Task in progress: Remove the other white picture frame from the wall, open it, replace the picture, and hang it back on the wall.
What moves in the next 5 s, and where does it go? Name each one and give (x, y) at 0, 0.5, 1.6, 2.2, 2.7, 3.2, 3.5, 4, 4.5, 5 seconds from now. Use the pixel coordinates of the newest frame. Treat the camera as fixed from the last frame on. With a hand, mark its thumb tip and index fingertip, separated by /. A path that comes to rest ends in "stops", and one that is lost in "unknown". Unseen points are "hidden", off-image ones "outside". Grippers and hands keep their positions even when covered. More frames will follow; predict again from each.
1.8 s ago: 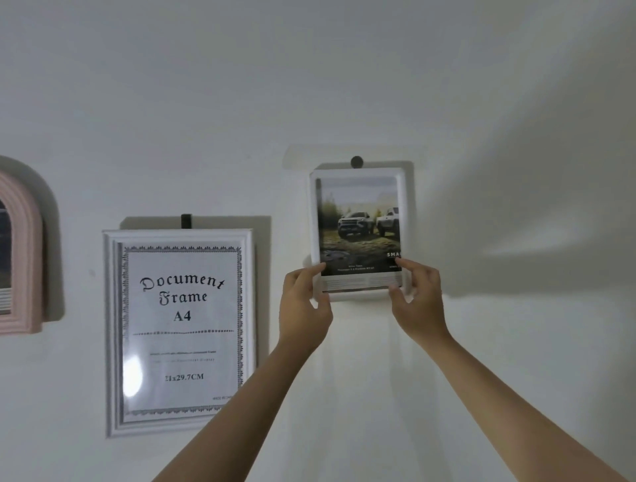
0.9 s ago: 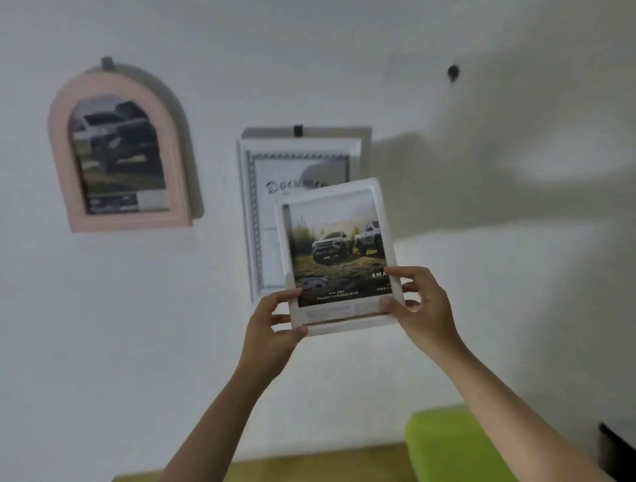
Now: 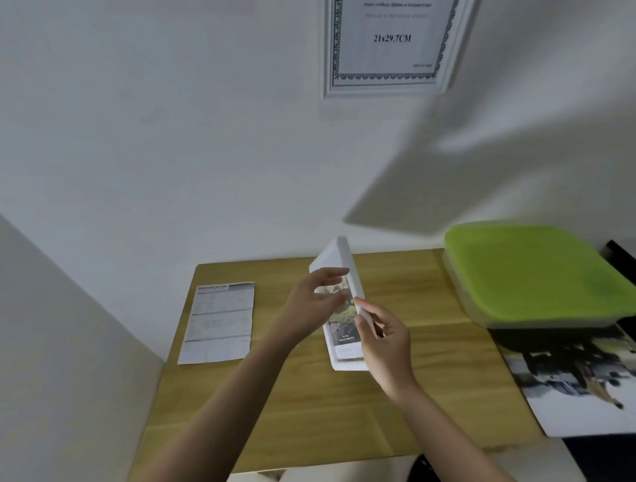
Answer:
small white picture frame: (343, 304) (342, 306) (331, 352) (333, 355) (335, 356) (334, 355) (334, 357) (329, 354) (330, 356) (308, 353)
brown backing board: hidden hidden (332, 351) (334, 356) (335, 357) (335, 358) (336, 357) (331, 345) (332, 350) (312, 345)
left hand: (348, 289)/(350, 269) (357, 284)/(346, 263) (304, 396)/(293, 348) (306, 397)/(296, 355) (310, 413)/(295, 358) (312, 414)/(295, 358) (313, 415)/(296, 358) (316, 408)/(294, 353) (313, 408)/(294, 354) (290, 391)/(272, 347)
right hand: (357, 317)/(353, 299) (356, 321)/(354, 294) (362, 364)/(368, 343) (362, 370)/(368, 352) (354, 325)/(359, 306) (351, 327)/(359, 308) (356, 327)/(360, 309) (350, 338)/(352, 330) (357, 357)/(363, 339) (342, 360)/(351, 333)

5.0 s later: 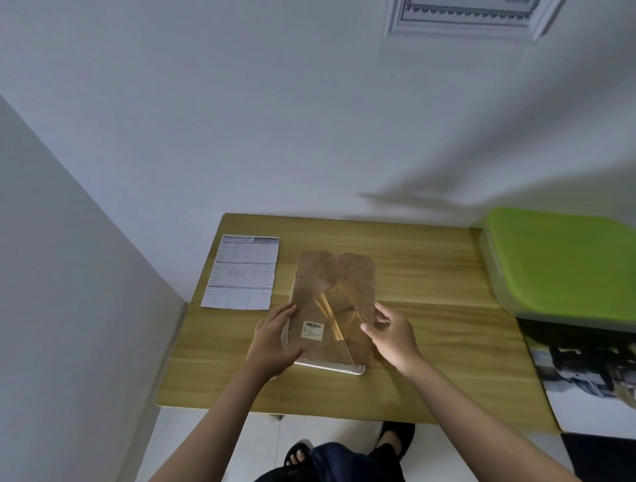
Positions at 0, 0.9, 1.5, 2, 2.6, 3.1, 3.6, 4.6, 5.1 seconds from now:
small white picture frame: (332, 366) (332, 366) (332, 366) (327, 316) stops
brown backing board: (333, 307) (434, 328) stops
picture sheet of two trucks: hidden (331, 313) (331, 313) (328, 315) (327, 315) (325, 314) (324, 318) (489, 361) (562, 383)
left hand: (308, 347)/(294, 303) (410, 361)/(402, 320) (374, 336)/(371, 318) (310, 352)/(300, 326) (306, 353)/(297, 323) (306, 350)/(297, 319) (305, 357)/(295, 329) (472, 405)/(464, 370) (561, 429)/(540, 391)
right hand: (362, 326)/(374, 301) (452, 348)/(470, 331) (428, 339)/(435, 325) (359, 345)/(359, 341) (351, 347)/(357, 332) (347, 343)/(355, 331) (350, 346)/(354, 331) (536, 412)/(534, 382) (634, 433)/(626, 409)

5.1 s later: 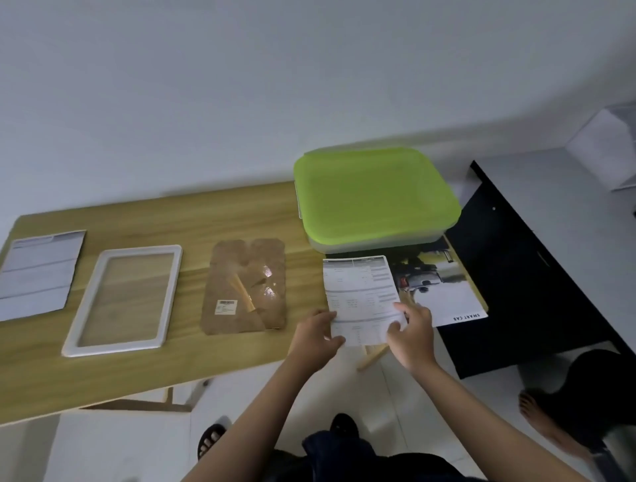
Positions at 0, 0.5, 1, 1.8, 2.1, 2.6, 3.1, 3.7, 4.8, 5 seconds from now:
brown backing board: (245, 285) (245, 285) (245, 285) (245, 285) (245, 285) (245, 285) (245, 285) (245, 285) (221, 277) (173, 279)
picture sheet of two trucks: (363, 299) (367, 292) (377, 291) stops
picture sheet of trucks and mountains: (38, 274) (38, 274) (38, 274) (27, 272) (27, 274) (37, 271) (86, 289) (89, 289) (53, 267) (53, 267)
left hand: (341, 337)/(333, 311) (351, 329)/(341, 304) (259, 301)/(258, 281) (6, 318)/outside (0, 315)/(1, 304) (14, 306)/(13, 295) (82, 324)/(88, 306) (95, 318)/(95, 310) (180, 299)/(179, 281) (127, 302)/(130, 284)
right hand: (395, 323)/(394, 305) (398, 309)/(396, 291) (303, 286)/(297, 273) (38, 295)/(44, 278) (47, 292)/(57, 276) (94, 286)/(94, 269) (144, 305)/(157, 286) (168, 303)/(178, 284) (238, 292)/(254, 275) (191, 294)/(210, 275)

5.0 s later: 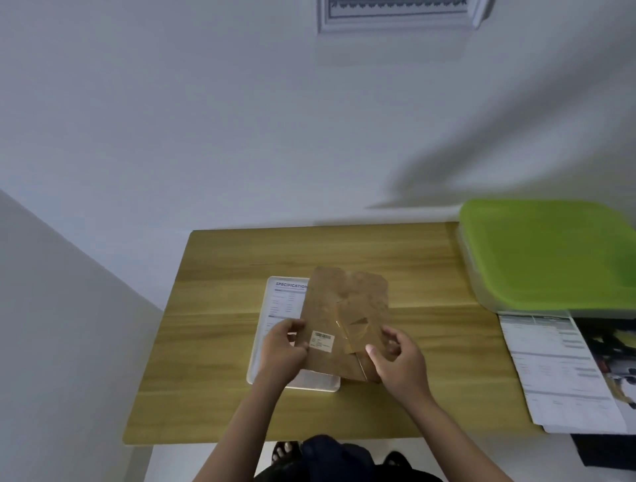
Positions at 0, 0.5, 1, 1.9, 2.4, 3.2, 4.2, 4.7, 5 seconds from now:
small white picture frame: (288, 332) (288, 332) (296, 332) (298, 329) (296, 298) (281, 293) (252, 240) (379, 179) outside
brown backing board: (344, 323) (298, 332) (298, 332) (302, 329) (305, 296) (293, 290) hidden hidden hidden
picture sheet of trucks and mountains: (283, 308) hidden hidden hidden hidden hidden (249, 238) (379, 177) outside
left hand: (304, 342)/(304, 322) (255, 353)/(257, 337) (258, 357)/(257, 338) (256, 359)/(260, 332) (259, 326)/(263, 280) (242, 286)/(234, 235) (239, 233)/(235, 205) (311, 207)/(312, 173) (478, 124)/(497, 83)
right hand: (368, 346)/(382, 326) (317, 350)/(334, 332) (318, 357)/(333, 334) (324, 356)/(334, 336) (343, 263)/(346, 243) (331, 265)/(336, 237) (309, 271)/(300, 252) (448, 217)/(453, 194) outside

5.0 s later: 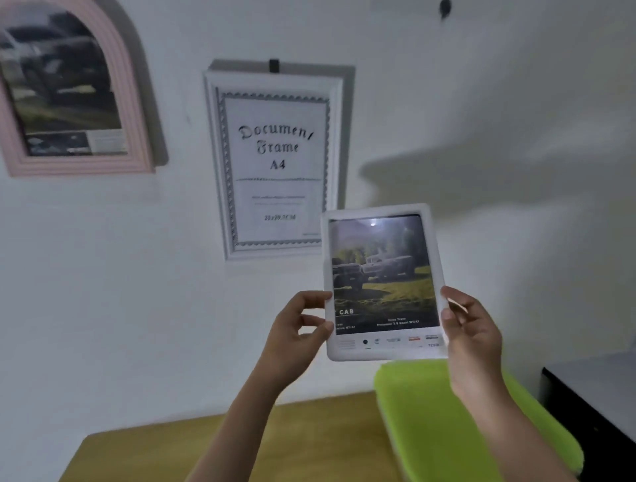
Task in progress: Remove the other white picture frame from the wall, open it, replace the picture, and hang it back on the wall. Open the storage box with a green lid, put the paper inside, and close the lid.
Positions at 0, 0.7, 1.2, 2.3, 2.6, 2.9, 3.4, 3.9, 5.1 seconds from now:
small white picture frame: (385, 282) (524, 64) (489, 75) (475, 106) (475, 106) hidden hidden hidden hidden
picture sheet of trucks and mountains: (385, 281) (498, 72) (470, 82) (460, 103) (460, 103) hidden hidden hidden hidden
green box lid: (462, 427) (462, 427) (462, 427) (462, 427) (462, 427) (462, 427) (471, 416) (467, 405) outside
left hand: (329, 322)/(332, 297) (418, 125)/(428, 99) (406, 125)/(411, 105) (410, 211)/(402, 187) (426, 320)/(416, 301) (422, 410)/(408, 391) (419, 439)/(402, 420) (419, 439)/(407, 410) outside
right hand: (442, 310)/(442, 291) (510, 112)/(517, 91) (485, 117)/(487, 102) (474, 194)/(474, 178) (490, 302)/(487, 288) (513, 395)/(514, 381) (525, 416)/(536, 399) (527, 408)/(540, 391) outside

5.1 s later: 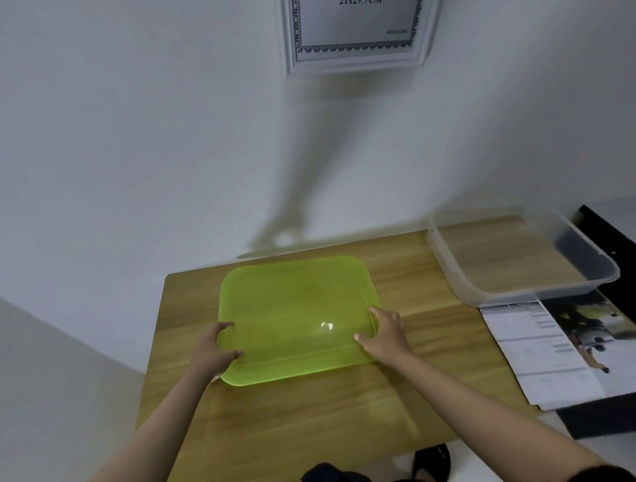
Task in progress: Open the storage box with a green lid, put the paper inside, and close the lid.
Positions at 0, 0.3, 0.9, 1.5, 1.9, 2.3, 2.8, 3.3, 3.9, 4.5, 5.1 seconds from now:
picture sheet of two trucks: (537, 351) (537, 351) (537, 351) (545, 350) (561, 356) (603, 341) (533, 268) (485, 251) (480, 258) stops
Smart Car brochure: (581, 343) (581, 343) (581, 343) (580, 341) (596, 346) outside (570, 260) (516, 244) (512, 254) stops
left hand: (243, 357)/(234, 328) (240, 351)/(230, 325) (457, 356)/(443, 334) (546, 376)/(527, 355) (557, 383)/(545, 357) (594, 366)/(590, 337) (531, 285)/(523, 264) (478, 258)/(465, 243) (498, 250)/(473, 235) (418, 314)/(395, 301) (249, 339)/(226, 331)
right hand: (354, 335)/(372, 308) (351, 332)/(366, 305) (529, 371)/(534, 354) (604, 391)/(603, 376) (621, 396)/(623, 375) outside (588, 298)/(593, 276) (520, 266)/(528, 256) (532, 257)/(533, 249) (462, 304)/(457, 285) (357, 310)/(365, 294)

